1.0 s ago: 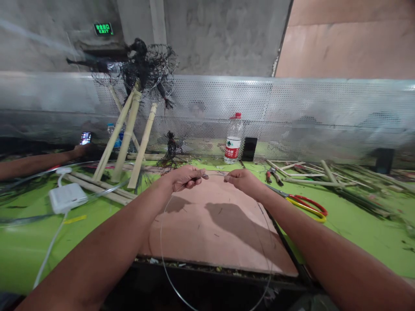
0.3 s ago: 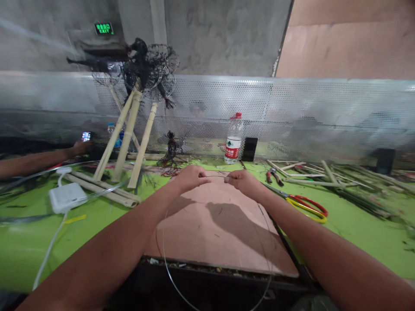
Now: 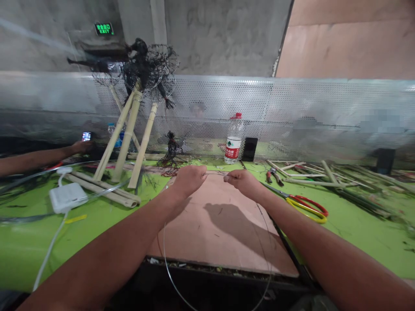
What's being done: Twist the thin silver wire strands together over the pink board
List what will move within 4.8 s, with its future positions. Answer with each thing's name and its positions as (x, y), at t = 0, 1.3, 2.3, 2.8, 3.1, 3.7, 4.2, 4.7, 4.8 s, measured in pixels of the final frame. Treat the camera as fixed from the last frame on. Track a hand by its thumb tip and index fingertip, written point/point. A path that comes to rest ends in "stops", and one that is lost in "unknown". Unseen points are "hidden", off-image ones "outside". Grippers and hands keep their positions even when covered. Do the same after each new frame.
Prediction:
left hand: (207, 176)/(202, 176) (207, 172)/(208, 162) (206, 170)/(209, 171) (206, 167)/(205, 181) (208, 172)/(203, 182) (209, 177)/(199, 180) (208, 167)/(210, 165) (209, 170)/(205, 151) (208, 171)/(205, 153)

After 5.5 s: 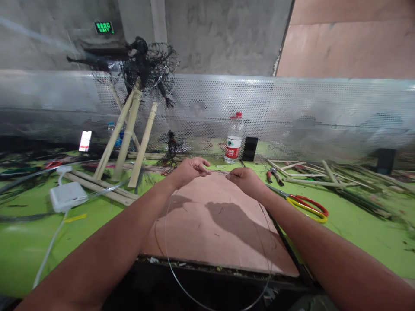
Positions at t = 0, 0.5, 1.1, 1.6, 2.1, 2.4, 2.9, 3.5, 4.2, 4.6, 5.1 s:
left hand: (210, 176)/(208, 174) (205, 164)/(208, 162) (205, 166)/(207, 183) (209, 179)/(201, 184) (211, 177)/(211, 171) (209, 167)/(210, 159) (210, 171)/(207, 154) (207, 173)/(210, 172) (204, 164)/(208, 179) (207, 170)/(208, 182) (207, 168)/(204, 181)

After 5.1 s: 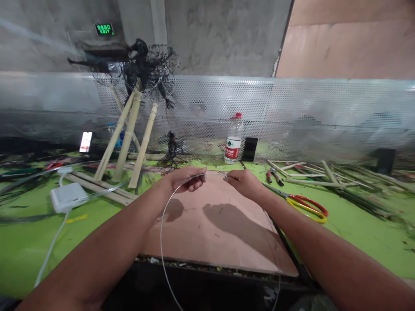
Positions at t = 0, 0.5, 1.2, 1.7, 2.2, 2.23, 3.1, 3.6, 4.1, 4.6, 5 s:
thin silver wire loop: (216, 173) (217, 173) (217, 172) (217, 170) (218, 171) (218, 171) (218, 175) (219, 189) (223, 195) (216, 187) (219, 184)
left hand: (207, 168)/(204, 181) (206, 168)/(211, 174) (207, 174)/(209, 174) (208, 173)/(206, 175) (209, 176)/(205, 178) (209, 176)/(205, 178) (206, 175)/(207, 179) (213, 191)/(217, 191) (218, 198)/(223, 200) (215, 192)/(218, 195) (215, 192)/(217, 193)
right hand: (227, 177)/(232, 185) (227, 177)/(235, 185) (227, 178)/(232, 185) (227, 178)/(231, 185) (226, 178)/(229, 184) (226, 178)/(229, 184) (229, 178)/(232, 184) (224, 182)/(223, 186) (224, 186)/(225, 191) (220, 190)/(220, 194) (222, 183)/(219, 182)

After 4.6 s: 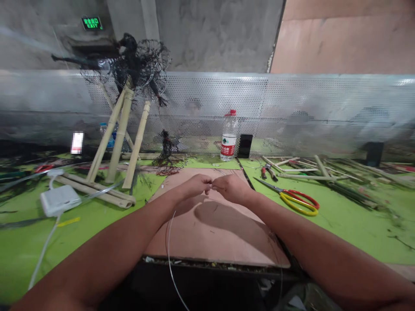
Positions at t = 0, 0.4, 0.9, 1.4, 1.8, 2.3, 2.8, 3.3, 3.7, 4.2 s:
left hand: (211, 190)/(213, 193) (210, 190)/(213, 191) (206, 182)/(210, 179) (208, 178)/(204, 190) (209, 186)/(204, 192) (208, 184)/(202, 187) (206, 176)/(208, 179) (206, 176)/(207, 181) (207, 180)/(210, 177) (207, 180)/(208, 169)
right hand: (215, 188)/(215, 192) (216, 181)/(214, 180) (220, 183)/(218, 186) (217, 185)/(216, 190) (217, 186)/(216, 192) (219, 183)/(216, 187) (218, 184)/(218, 189) (219, 183)/(221, 189) (220, 183)/(219, 188) (220, 182)/(217, 186)

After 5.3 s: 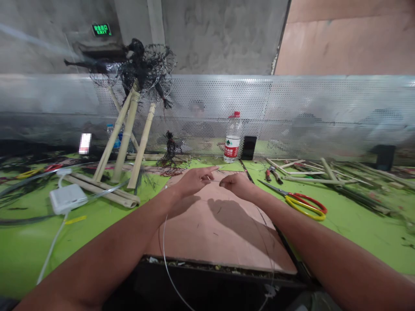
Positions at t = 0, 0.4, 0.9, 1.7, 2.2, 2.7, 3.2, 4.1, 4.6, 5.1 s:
left hand: (210, 182)/(218, 169) (210, 183)/(217, 168) (208, 185)/(213, 183) (212, 182)/(209, 188) (212, 190)/(204, 193) (210, 185)/(207, 186) (212, 176)/(214, 182) (212, 180)/(212, 170) (212, 179)/(211, 166) (213, 180)/(216, 168)

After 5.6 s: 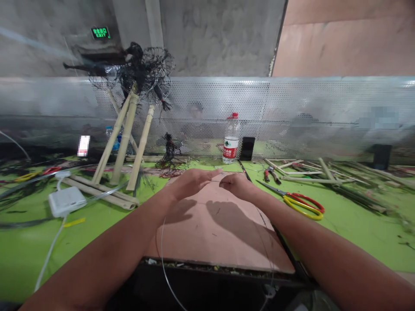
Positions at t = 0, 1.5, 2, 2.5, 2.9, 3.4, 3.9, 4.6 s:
left hand: (209, 182)/(219, 173) (211, 189)/(204, 188) (209, 194)/(206, 190) (209, 188)/(212, 184) (212, 188)/(218, 173) (210, 184)/(215, 164) (210, 183)/(220, 177) (208, 175)/(207, 187)

